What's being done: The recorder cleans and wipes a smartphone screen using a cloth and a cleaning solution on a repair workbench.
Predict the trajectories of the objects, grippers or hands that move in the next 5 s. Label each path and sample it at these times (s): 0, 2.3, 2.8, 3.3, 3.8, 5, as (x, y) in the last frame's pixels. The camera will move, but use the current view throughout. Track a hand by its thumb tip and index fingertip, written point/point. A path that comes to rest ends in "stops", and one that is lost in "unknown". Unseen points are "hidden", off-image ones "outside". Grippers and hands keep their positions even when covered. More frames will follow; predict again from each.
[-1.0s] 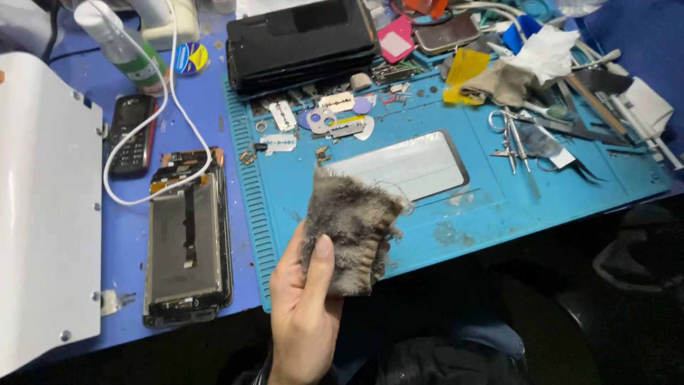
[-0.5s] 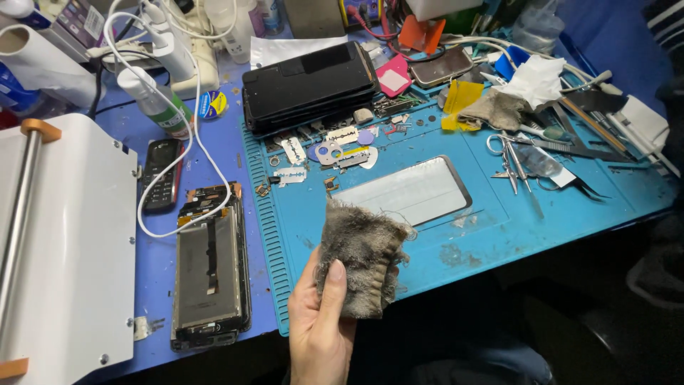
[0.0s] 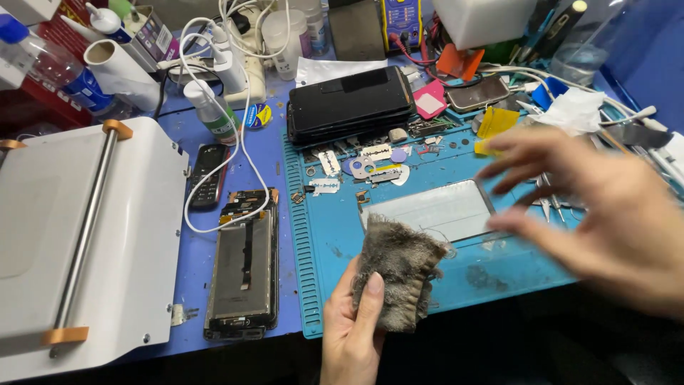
gray frayed cleaning cloth: (399, 271) (346, 273) (407, 296) (473, 313) outside (522, 242)
black-rimmed smartphone screen glass: (430, 214) (430, 214) (430, 214) (430, 214) (430, 214) (422, 233)
left hand: (380, 280)/(396, 248) (338, 286)/(327, 235) (397, 316)/(372, 248) (444, 279)/(428, 239) (537, 365)/(506, 322) (519, 322)/(462, 247)
right hand: (508, 198)/(512, 129) outside (434, 314)/(417, 281) (495, 318)/(464, 275) outside (550, 268)/(518, 225)

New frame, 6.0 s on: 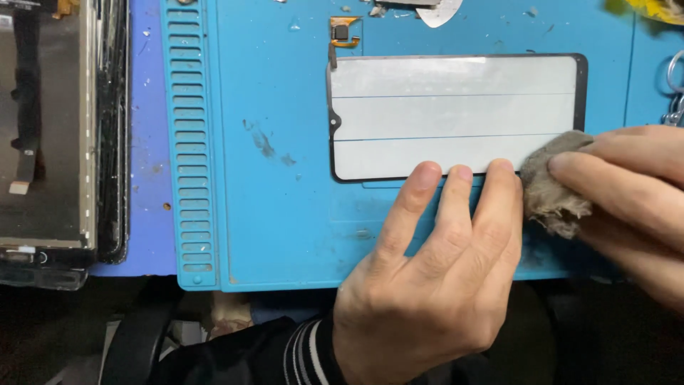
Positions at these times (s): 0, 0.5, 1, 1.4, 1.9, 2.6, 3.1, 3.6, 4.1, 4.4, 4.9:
gray frayed cleaning cloth: (554, 184) (560, 174) (569, 177) (582, 180) (564, 179) (555, 182) (555, 189) (555, 178) (556, 182) (582, 188) (573, 183)
left hand: (507, 210)/(509, 174) (509, 210)/(515, 173) (500, 212)/(511, 182) (503, 217)/(512, 183) (506, 217)/(513, 182) (505, 219)/(513, 185) (504, 225)/(512, 189) stops
right hand: (588, 232)/(574, 166) (580, 216)/(574, 158) (579, 218)/(569, 182) (586, 216)/(583, 165) (578, 222)/(577, 172) (577, 228)/(570, 191) (584, 237)/(575, 186) (578, 224)/(570, 170) (579, 221)/(570, 178) (589, 227)/(586, 166) (591, 221)/(584, 177)

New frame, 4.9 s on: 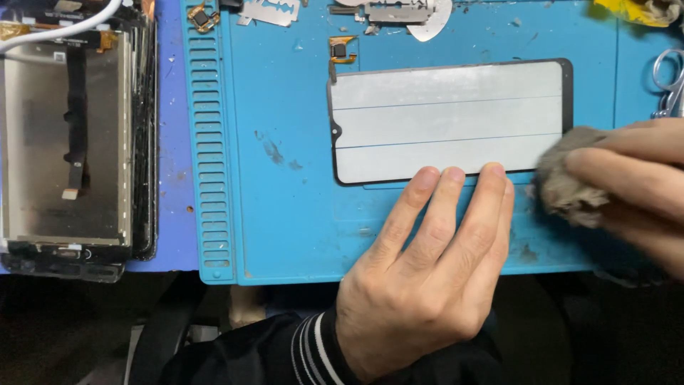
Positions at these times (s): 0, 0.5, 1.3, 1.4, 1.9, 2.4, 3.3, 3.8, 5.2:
gray frayed cleaning cloth: (570, 178) (551, 176) (560, 178) (594, 173) (581, 173) (574, 169) (596, 183) (592, 184) (582, 181)
left hand: (489, 215)/(500, 180) (485, 217)/(498, 181) (493, 216)/(495, 194) stops
right hand: (589, 214)/(579, 171) (583, 216)/(562, 174) (586, 222)/(573, 164) (595, 211)/(589, 150) (582, 213)/(576, 155) (579, 213)/(573, 177) (607, 223)/(604, 160) (577, 228)/(576, 173) (572, 217)/(568, 170)

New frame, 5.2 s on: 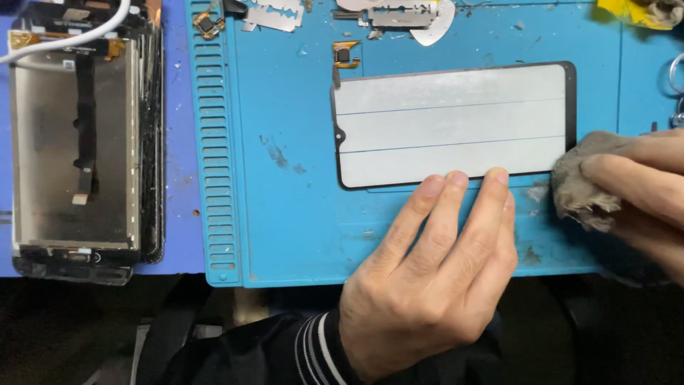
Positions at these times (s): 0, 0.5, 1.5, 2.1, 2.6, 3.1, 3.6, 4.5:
gray frayed cleaning cloth: (586, 182) (577, 176) (587, 168) (588, 149) outside outside outside (629, 140)
black-rimmed smartphone screen glass: (455, 125) (449, 127) (436, 125) (455, 133) (471, 126) (501, 137) (499, 136) (447, 137)
left hand: (496, 216)/(500, 197) (492, 219)/(498, 197) (475, 202)/(491, 200) (500, 240)/(523, 210) (489, 226)/(547, 184) (565, 280)/(576, 150) (521, 188)/(536, 67) (432, 198)/(462, 93)
right hand: (577, 218)/(572, 171) (584, 218)/(569, 196) (582, 215)/(571, 165) (606, 214)/(604, 174) (654, 216)/outside (643, 237)/(674, 188) (644, 218)/(680, 210) (657, 158)/(667, 117)

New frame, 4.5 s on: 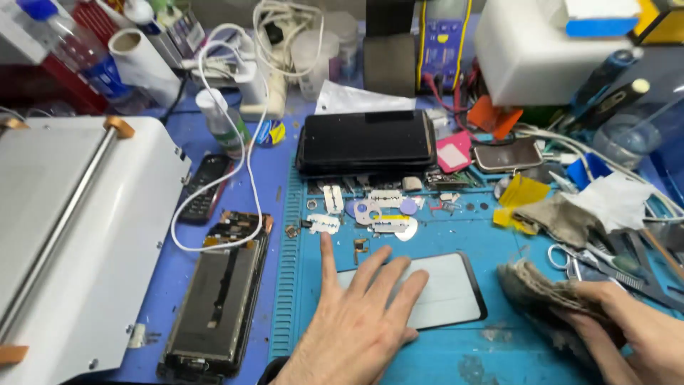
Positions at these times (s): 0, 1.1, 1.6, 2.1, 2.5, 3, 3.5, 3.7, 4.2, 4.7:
gray frayed cleaning cloth: (550, 305) (547, 381) (524, 366) (527, 338) (515, 309) (507, 317) (528, 311) (525, 320) (524, 315) (509, 316)
left hand: (418, 337)/(418, 273) (495, 364)/(477, 320) (505, 379)/(505, 364) (488, 372)/(488, 354) (456, 334)/(469, 317) (457, 332)/(466, 316) (457, 342)/(466, 320) (460, 352)/(465, 315) (454, 342)/(463, 305) (457, 339)/(459, 309)
right hand: (575, 317)/(562, 289) (576, 367)/(537, 361) (529, 377)/(504, 328) (553, 345)/(529, 320) (521, 338)/(511, 316) (514, 344)/(505, 328) (532, 345)/(523, 316) (535, 353)/(515, 324) (539, 354)/(525, 330) (530, 355)/(507, 330)

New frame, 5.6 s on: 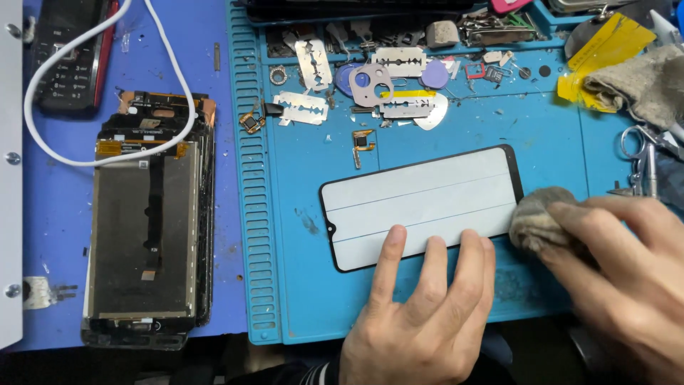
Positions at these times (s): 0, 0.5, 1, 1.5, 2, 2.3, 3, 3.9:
gray frayed cleaning cloth: (542, 220) (539, 211) (527, 196) (532, 190) (525, 177) (529, 192) (521, 160) (535, 185)
right hand: (552, 272)/(525, 223) (556, 262)/(529, 227) (545, 247)/(518, 210) (549, 244)/(525, 208) (552, 238)/(521, 196) (559, 250)/(523, 204) (550, 231)/(508, 177) (550, 238)/(516, 189)

